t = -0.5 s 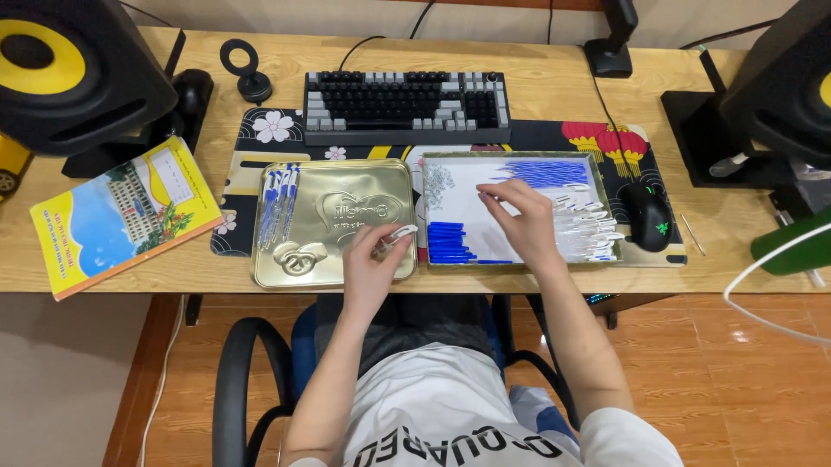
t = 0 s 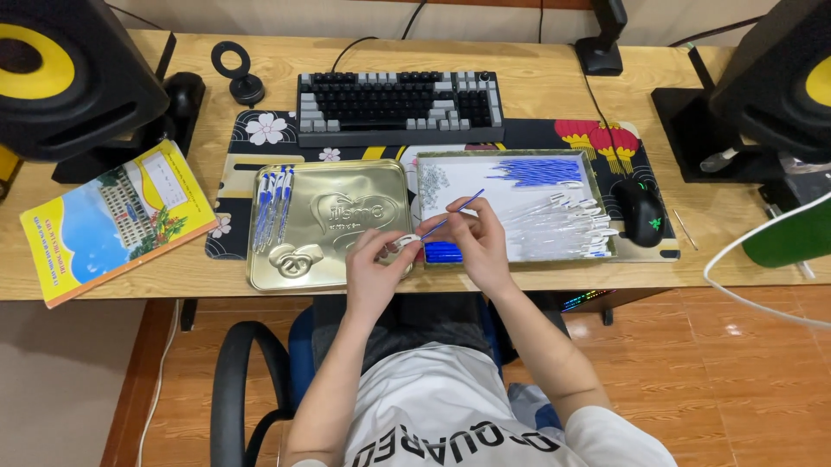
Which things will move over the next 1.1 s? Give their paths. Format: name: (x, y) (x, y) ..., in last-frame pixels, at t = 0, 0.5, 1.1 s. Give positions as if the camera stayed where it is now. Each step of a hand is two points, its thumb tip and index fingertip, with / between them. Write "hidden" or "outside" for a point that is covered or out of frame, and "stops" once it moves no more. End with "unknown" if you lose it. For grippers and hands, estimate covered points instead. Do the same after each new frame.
clear pen barrel with white clip: (401, 243) (401, 241) (382, 227)
blue pen refill: (453, 213) (434, 223) hidden
left hand: (421, 246)/(410, 237) (419, 243)/(410, 235) (387, 231)/(378, 206)
right hand: (451, 212)/(448, 207) (428, 227)/(425, 224) (452, 236)/(448, 228)

